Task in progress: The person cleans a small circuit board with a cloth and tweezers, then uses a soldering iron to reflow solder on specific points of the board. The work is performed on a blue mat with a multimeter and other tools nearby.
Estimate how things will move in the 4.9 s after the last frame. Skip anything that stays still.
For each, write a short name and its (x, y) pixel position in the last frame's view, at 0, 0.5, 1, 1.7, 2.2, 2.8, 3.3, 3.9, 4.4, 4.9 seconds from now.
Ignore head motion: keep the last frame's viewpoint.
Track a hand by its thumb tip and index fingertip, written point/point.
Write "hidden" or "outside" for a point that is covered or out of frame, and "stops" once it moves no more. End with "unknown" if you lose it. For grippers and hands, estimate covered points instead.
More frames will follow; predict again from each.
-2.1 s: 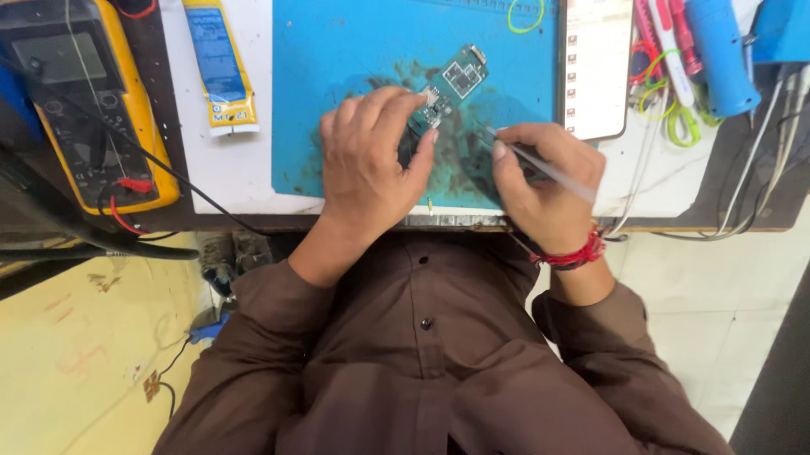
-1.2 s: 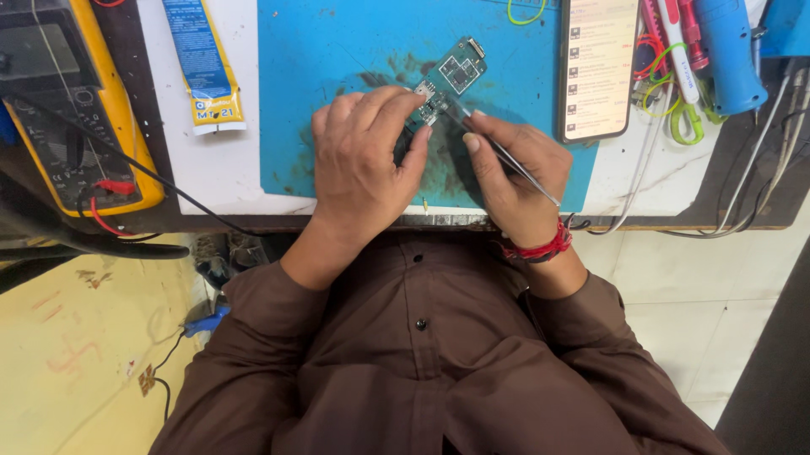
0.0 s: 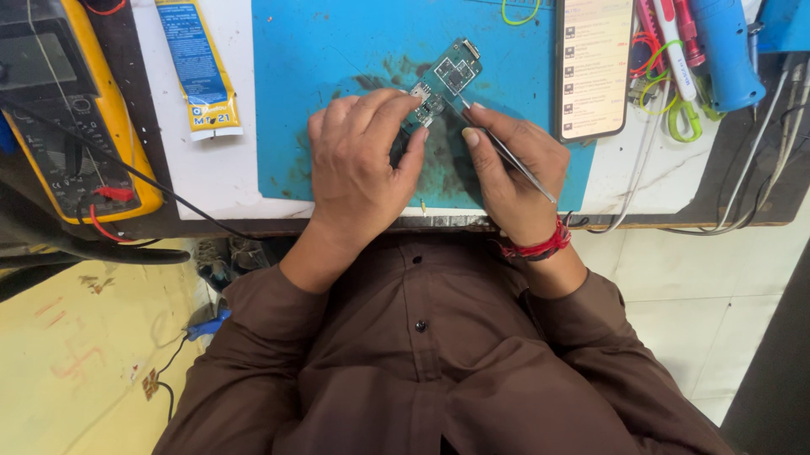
right hand: (470, 130)/(475, 104) (464, 134)/(470, 109) (465, 134)/(472, 107) (464, 133)/(471, 108) (463, 135)/(469, 110) (464, 135)/(472, 107) (464, 133)/(470, 108) (471, 135)/(473, 113) stops

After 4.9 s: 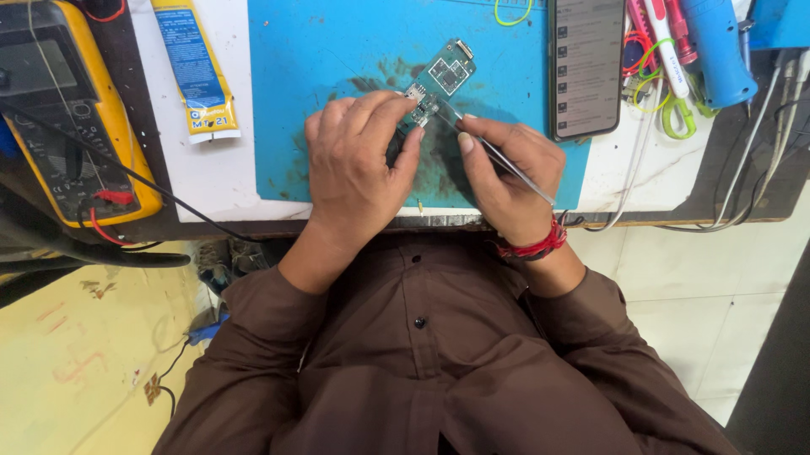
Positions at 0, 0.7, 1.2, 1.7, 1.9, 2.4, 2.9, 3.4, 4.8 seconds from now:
left hand: (418, 132)/(409, 103) (419, 131)/(409, 102) (418, 133)/(409, 102) (420, 134)/(410, 102) (420, 134)/(410, 102) (419, 131)/(409, 102) (419, 131)/(409, 102) (419, 130)/(409, 100) (441, 178)/(400, 179)
right hand: (466, 138)/(467, 119) (464, 139)/(465, 120) (459, 139)/(464, 116) (461, 136)/(464, 112) (461, 137)/(464, 114) (455, 139)/(460, 117) (459, 136)/(464, 113) (457, 140)/(461, 120) (570, 85)/(548, 88)

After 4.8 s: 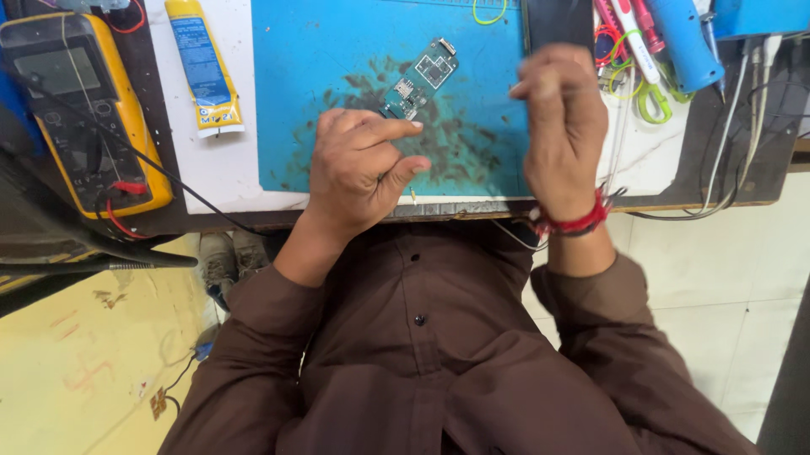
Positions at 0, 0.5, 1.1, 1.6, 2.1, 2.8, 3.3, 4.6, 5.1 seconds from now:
metal tweezers: hidden hidden (461, 28) (501, 117) (504, 137) (546, 136) (513, 154) (481, 149) (464, 172)
small pale yellow cloth: hidden hidden (405, 70) (429, 147) (438, 159) (396, 167) (403, 169) (392, 201) (397, 213)
left hand: (430, 168)/(393, 172) (407, 137)/(397, 107) (373, 140)/(344, 75) (408, 136)/(413, 119) (444, 189)/(431, 137) (400, 138)/(403, 129) (405, 139)/(405, 126) (411, 168)/(413, 152) (421, 178)/(422, 172)

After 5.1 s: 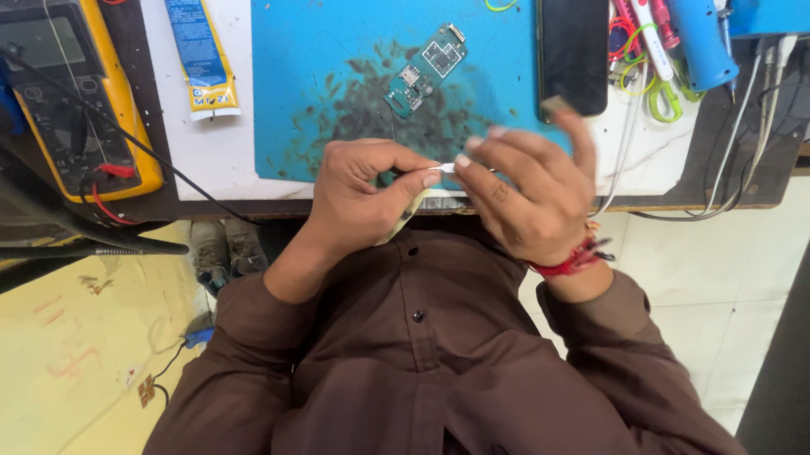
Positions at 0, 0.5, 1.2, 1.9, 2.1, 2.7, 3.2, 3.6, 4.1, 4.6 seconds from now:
metal tweezers: (475, 168) (458, 172) hidden hidden hidden hidden hidden hidden hidden hidden
small pale yellow cloth: (402, 209) (394, 215) (406, 215) (435, 227) (428, 227) (495, 112) (441, 93) (437, 91) (431, 94) (438, 88)
left hand: (429, 173)/(429, 167) (434, 179)/(434, 164) (437, 182)/(441, 166) (439, 225)/(440, 216) (436, 228)/(433, 223) (408, 128)/(406, 97) (411, 128)/(414, 100) stops
right hand: (457, 178)/(465, 160) (456, 184)/(467, 170) (443, 196)/(437, 180) (434, 207)/(420, 186) (432, 215)/(414, 199) (502, 92)/(495, 62) (451, 106)/(457, 96) (449, 105)/(447, 94) stops

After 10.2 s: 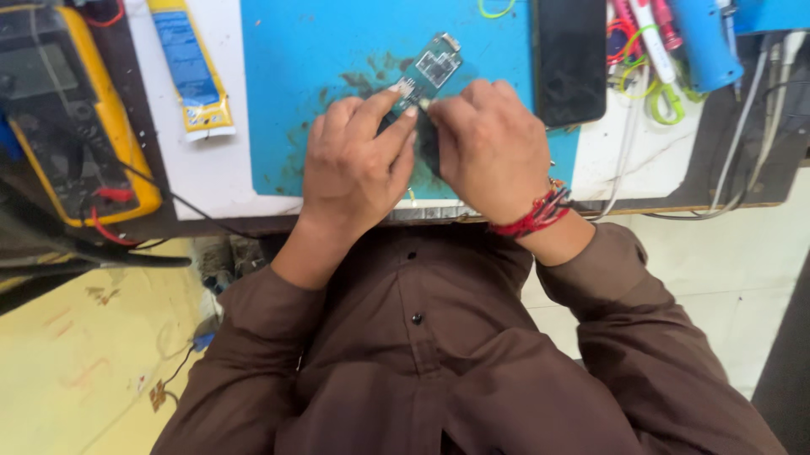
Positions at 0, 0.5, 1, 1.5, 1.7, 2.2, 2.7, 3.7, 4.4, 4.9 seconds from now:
small pale yellow cloth: (425, 105) (421, 111) (425, 102) (423, 103) (428, 93) (426, 96) (425, 105) (443, 91) (435, 98) (435, 100)
right hand: (444, 115)/(437, 106) (440, 123)/(434, 113) (438, 117)/(433, 106) (441, 118)/(433, 104) (442, 112)/(436, 100) (443, 114)/(436, 100) (442, 121)/(437, 109) (454, 105)/(453, 98) (451, 112)/(446, 104) (447, 109)/(447, 103)

